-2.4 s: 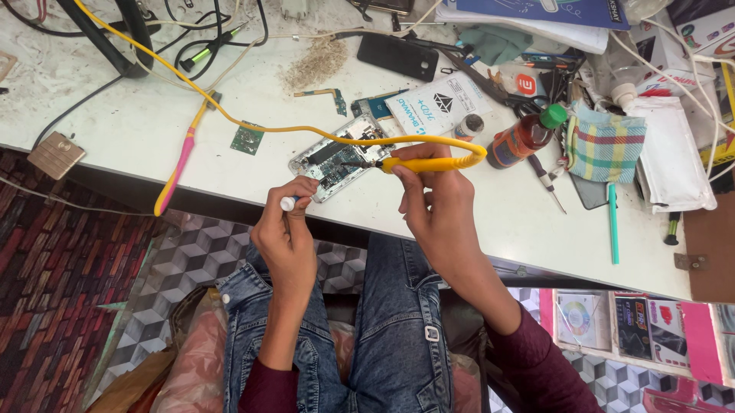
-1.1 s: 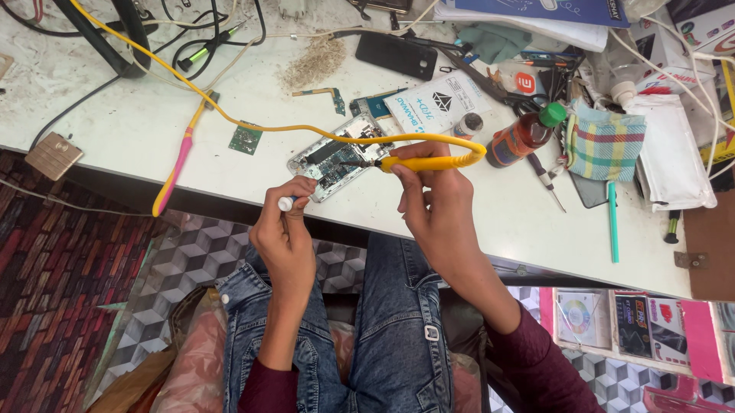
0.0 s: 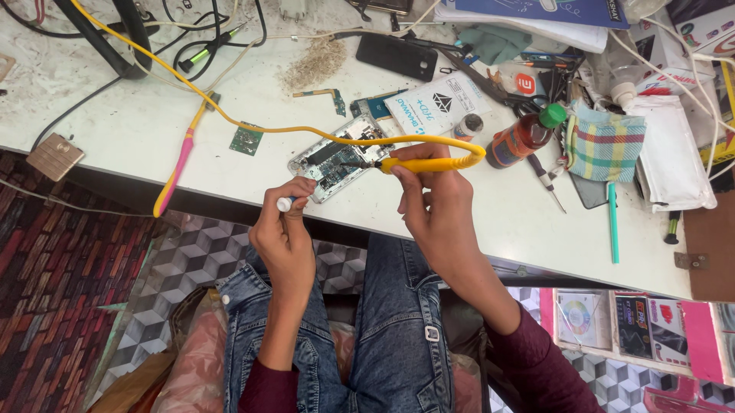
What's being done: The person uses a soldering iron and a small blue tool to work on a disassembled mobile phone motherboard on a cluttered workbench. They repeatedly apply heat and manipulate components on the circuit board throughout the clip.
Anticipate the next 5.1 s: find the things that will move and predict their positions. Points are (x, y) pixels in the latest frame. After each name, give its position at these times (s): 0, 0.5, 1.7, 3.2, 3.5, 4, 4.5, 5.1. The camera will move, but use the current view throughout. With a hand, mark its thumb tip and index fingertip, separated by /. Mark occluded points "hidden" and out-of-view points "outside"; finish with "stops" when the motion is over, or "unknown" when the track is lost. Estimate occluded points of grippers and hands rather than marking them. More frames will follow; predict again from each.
yellow soldering iron: (420, 165) (420, 165) (422, 163) (428, 160) (453, 153) (606, 111) (541, 118) (496, 137)
right hand: (396, 171)/(399, 159) (397, 170)/(401, 158) (397, 168)/(402, 156) (404, 168)/(405, 155) (432, 159)/(428, 145) (571, 107)/(575, 100) (534, 118)/(529, 106) (468, 136)/(471, 123)

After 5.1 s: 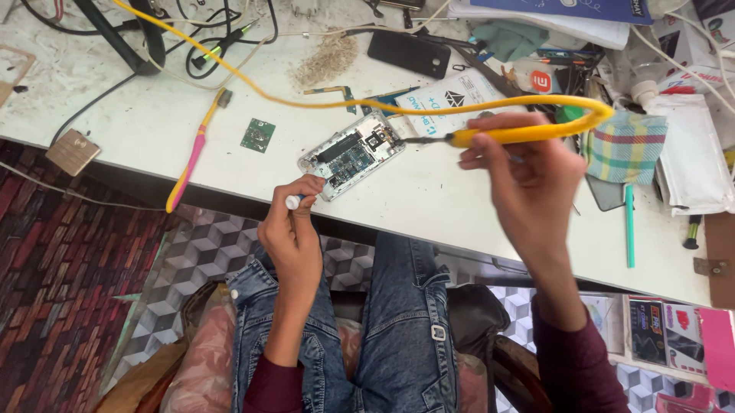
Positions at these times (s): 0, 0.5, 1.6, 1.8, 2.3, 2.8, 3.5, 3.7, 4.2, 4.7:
yellow soldering iron: (508, 135) (473, 140) (440, 153) (439, 152) (449, 144) (447, 146) (435, 157) (424, 170) (431, 170) (430, 166)
right hand: (480, 134)/(482, 120) (449, 140)/(447, 130) (424, 160)/(417, 144) (431, 162)/(419, 144) (430, 152)/(427, 138) (425, 152)/(422, 136) (417, 159)/(415, 143) (408, 177)/(404, 158) stops

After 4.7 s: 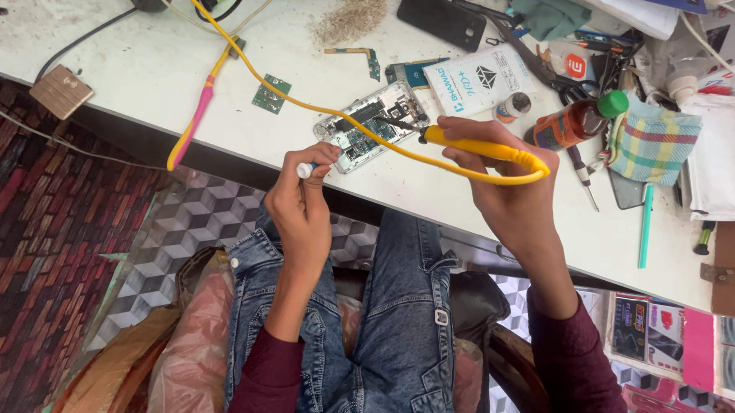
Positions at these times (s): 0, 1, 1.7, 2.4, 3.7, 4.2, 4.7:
yellow soldering iron: (471, 145) (477, 135) (487, 133) (489, 134) (487, 134) (490, 129) (483, 132)
small blue screwdriver with white cap: (315, 165) (313, 166) (313, 167) (311, 166) (309, 169) (325, 176) (343, 160)
left hand: (318, 160)/(328, 160) (318, 160)/(326, 161) (316, 161)/(324, 160) (316, 161)/(324, 162) (315, 162)/(322, 162) (324, 174)/(338, 167) (344, 153)/(354, 151)
right hand: (449, 152)/(448, 133) (458, 139)/(456, 123) (465, 132)/(461, 116) (464, 134)/(471, 117) (462, 133)/(466, 117) (465, 127)/(470, 119) (457, 132)/(462, 120)

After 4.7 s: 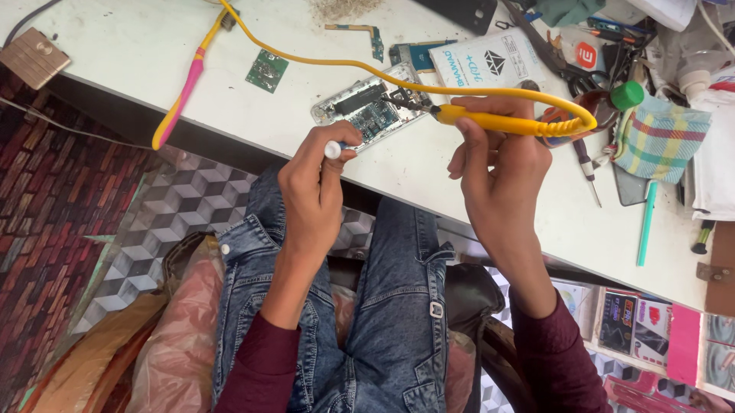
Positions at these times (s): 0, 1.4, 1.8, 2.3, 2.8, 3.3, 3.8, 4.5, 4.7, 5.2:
yellow soldering iron: (491, 122) (485, 124) (484, 121) (488, 122) (489, 120) (482, 122) (493, 118) (488, 121) (525, 117) (645, 95)
small blue screwdriver with white cap: (343, 147) (324, 101) (284, 94) (303, 100) (304, 100) (324, 111) (316, 101) (316, 104) stops
left hand: (344, 139)/(355, 137) (325, 93)/(336, 107) (256, 71)/(276, 86) (280, 77)/(300, 92) (279, 81)/(302, 96) (313, 105)/(331, 102) (320, 95)/(330, 103) (318, 94)/(330, 107) (320, 96)/(332, 109) (325, 97)/(336, 106)
right hand: (464, 121)/(469, 109) (454, 127)/(460, 118) (455, 126)/(459, 114) (458, 125)/(466, 109) (461, 121)/(470, 105) (457, 126)/(458, 113) (468, 121)/(471, 113) (466, 122)/(465, 108) (495, 119)/(496, 99) (606, 83)/(619, 70)

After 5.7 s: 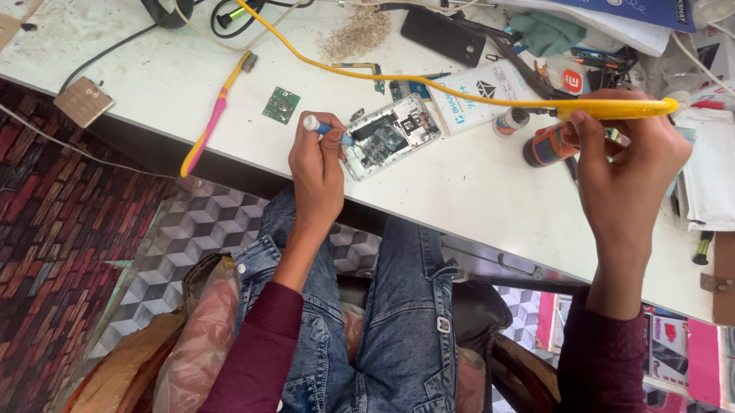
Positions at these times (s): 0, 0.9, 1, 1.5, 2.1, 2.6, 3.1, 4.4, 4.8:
yellow soldering iron: (603, 110) (502, 139) (497, 140) (487, 141) (481, 144) (472, 150) (469, 159) (467, 154) (470, 151)
left hand: (333, 122)/(338, 131) (332, 125)/(338, 131) (333, 126)/(339, 132) (334, 126)/(340, 132) (332, 126)/(338, 132) (329, 128)/(339, 132) (329, 126)/(339, 131) (338, 123)/(341, 102) (334, 125)/(327, 98)
right hand: (582, 105)/(585, 102) (478, 142)/(485, 121) (474, 138)/(479, 122) (464, 142)/(469, 127) (459, 144)/(465, 131) (450, 155)/(450, 139) (450, 164)/(449, 144) (443, 155)/(440, 141) (448, 154)/(445, 138)

